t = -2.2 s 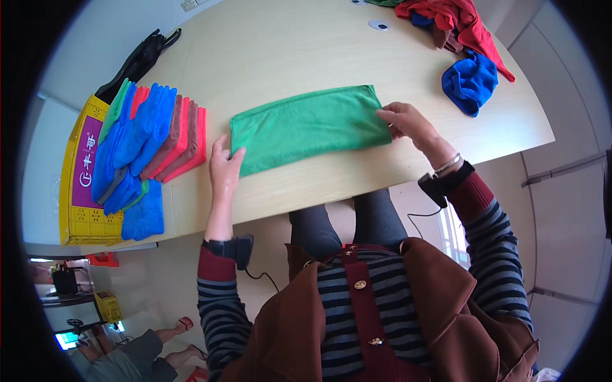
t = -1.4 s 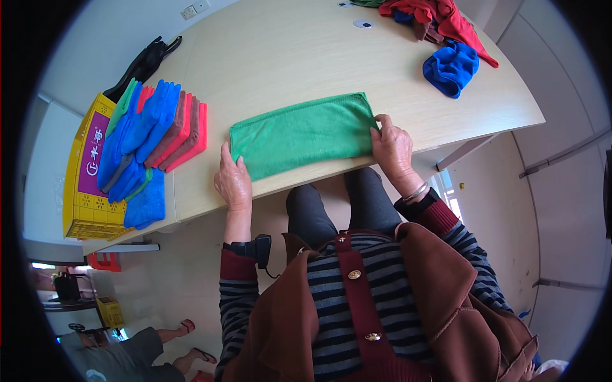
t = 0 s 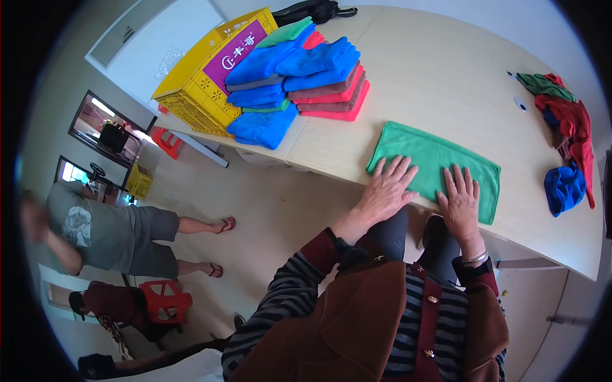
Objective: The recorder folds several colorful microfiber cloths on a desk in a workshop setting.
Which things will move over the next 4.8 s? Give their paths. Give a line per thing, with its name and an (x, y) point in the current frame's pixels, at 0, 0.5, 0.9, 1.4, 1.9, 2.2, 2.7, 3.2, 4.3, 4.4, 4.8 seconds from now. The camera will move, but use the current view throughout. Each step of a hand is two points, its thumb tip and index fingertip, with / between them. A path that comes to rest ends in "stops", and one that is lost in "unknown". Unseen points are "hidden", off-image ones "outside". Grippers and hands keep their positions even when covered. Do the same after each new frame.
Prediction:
left hand: (415, 192)/(414, 165) (404, 168)/(399, 144) (403, 156)/(398, 133) (418, 168)/(417, 144) (384, 151)/(369, 137) (390, 144)/(387, 134) (409, 151)/(408, 128) (402, 154)/(396, 132) (393, 170)/(406, 156) (393, 167)/(406, 153) (389, 164)/(401, 153)

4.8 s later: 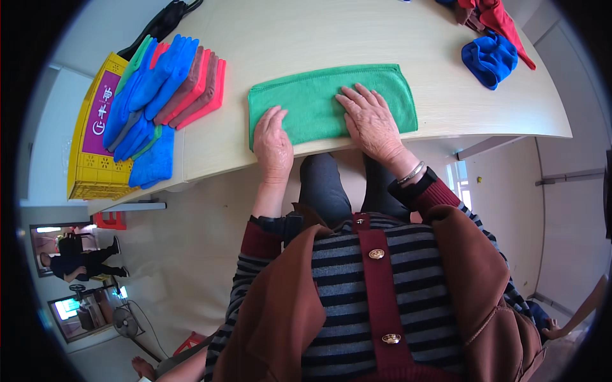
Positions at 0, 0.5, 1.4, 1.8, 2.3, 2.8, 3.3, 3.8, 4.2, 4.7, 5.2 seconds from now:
left hand: (276, 129)/(283, 111) (278, 129)/(279, 116) (315, 142)/(314, 128) (313, 121)/(309, 106) (296, 90)/(293, 80) (295, 95)/(286, 87) (293, 97)/(287, 88) (287, 85)/(283, 76) (278, 93)/(277, 77) (327, 112)/(317, 90) (313, 112)/(300, 89)
right hand: (349, 118)/(341, 97) (348, 119)/(341, 97) (345, 134)/(341, 128) (342, 125)/(338, 102) (366, 80)/(364, 70) (366, 76)/(360, 74) (364, 76)/(359, 74) (365, 71)/(366, 66) (384, 67)/(387, 60) (334, 115)/(331, 89) (328, 114)/(325, 89)

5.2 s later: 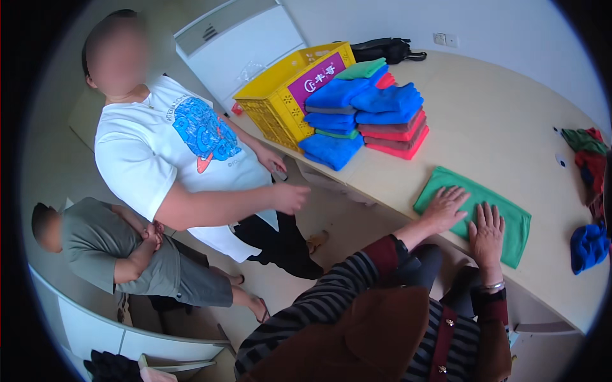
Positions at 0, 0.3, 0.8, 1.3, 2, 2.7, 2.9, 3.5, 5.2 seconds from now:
right hand: (473, 225)/(483, 206) (475, 227)/(485, 209) (474, 227)/(483, 208) (484, 219)/(493, 202) unknown

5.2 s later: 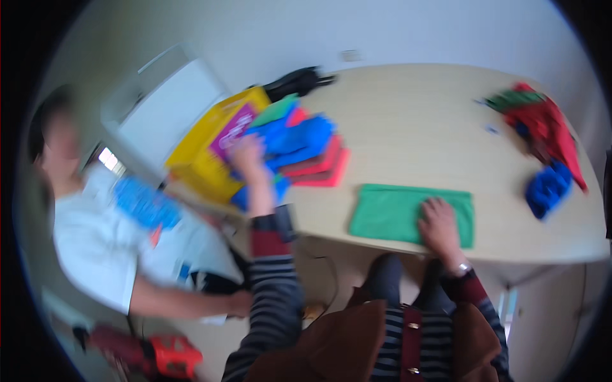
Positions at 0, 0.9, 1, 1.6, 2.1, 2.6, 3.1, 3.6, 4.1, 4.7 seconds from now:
green microfiber cloth: (413, 215) (413, 215) (413, 215) (415, 216) (415, 215) (409, 220) (404, 222) (428, 216) (436, 218) (447, 219)
left hand: (259, 145)/(258, 141) (438, 217)/(444, 193) (402, 216)/(402, 195) (374, 212)/(360, 207) (376, 202)/(377, 200) (363, 204)/(362, 199) (353, 200)/(357, 197) (424, 178)/(422, 176) (455, 210)/(449, 205) (440, 208)/(437, 203)
right hand: (421, 222)/(424, 205) (422, 221)/(425, 202) (420, 221)/(424, 203) (427, 221)/(429, 203) (426, 223)/(428, 203) (417, 225)/(420, 203) (401, 220)/(408, 199) (410, 233)/(412, 216) (412, 272)/(411, 252) (442, 264)/(443, 249)

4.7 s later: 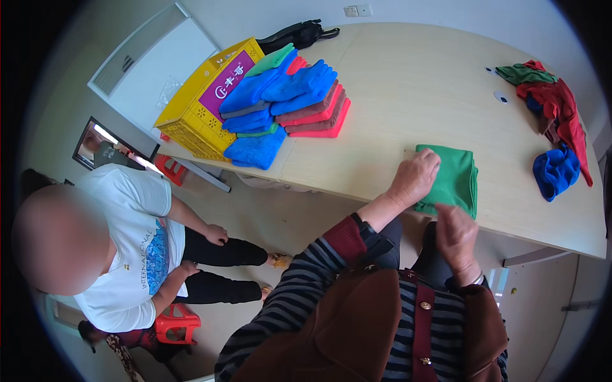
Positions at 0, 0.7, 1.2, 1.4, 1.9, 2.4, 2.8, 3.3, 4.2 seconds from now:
green microfiber cloth: (446, 180) (438, 180) (423, 175) (418, 175) (418, 179) (415, 181) (405, 174) stops
left hand: (440, 168)/(438, 163) (442, 187)/(437, 158) (438, 174)/(425, 150) (426, 169)/(412, 149) (407, 178)/(396, 165) (418, 173)/(419, 154) (357, 134)/(343, 111) (279, 131)/(259, 113) (197, 161)/(170, 141)
right hand: (438, 224)/(440, 210) (443, 179)/(453, 159) (432, 168)/(433, 149) (432, 181)/(439, 161) (427, 197)/(426, 177) (426, 175)/(430, 158) (413, 170)/(417, 151) (414, 163)/(418, 147) (422, 175)/(428, 156)

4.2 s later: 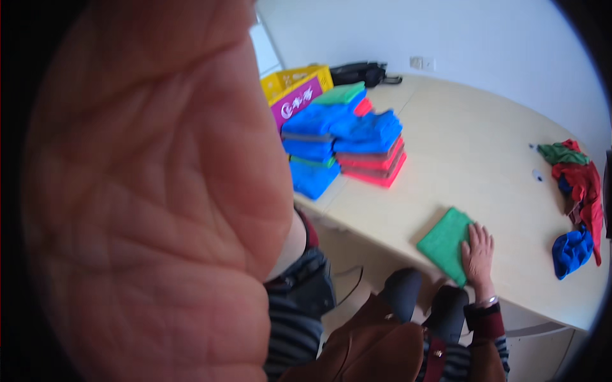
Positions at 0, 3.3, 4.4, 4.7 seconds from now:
left hand: (296, 159)/(266, 109) outside (441, 215)/(439, 209) (447, 210)/(447, 206)

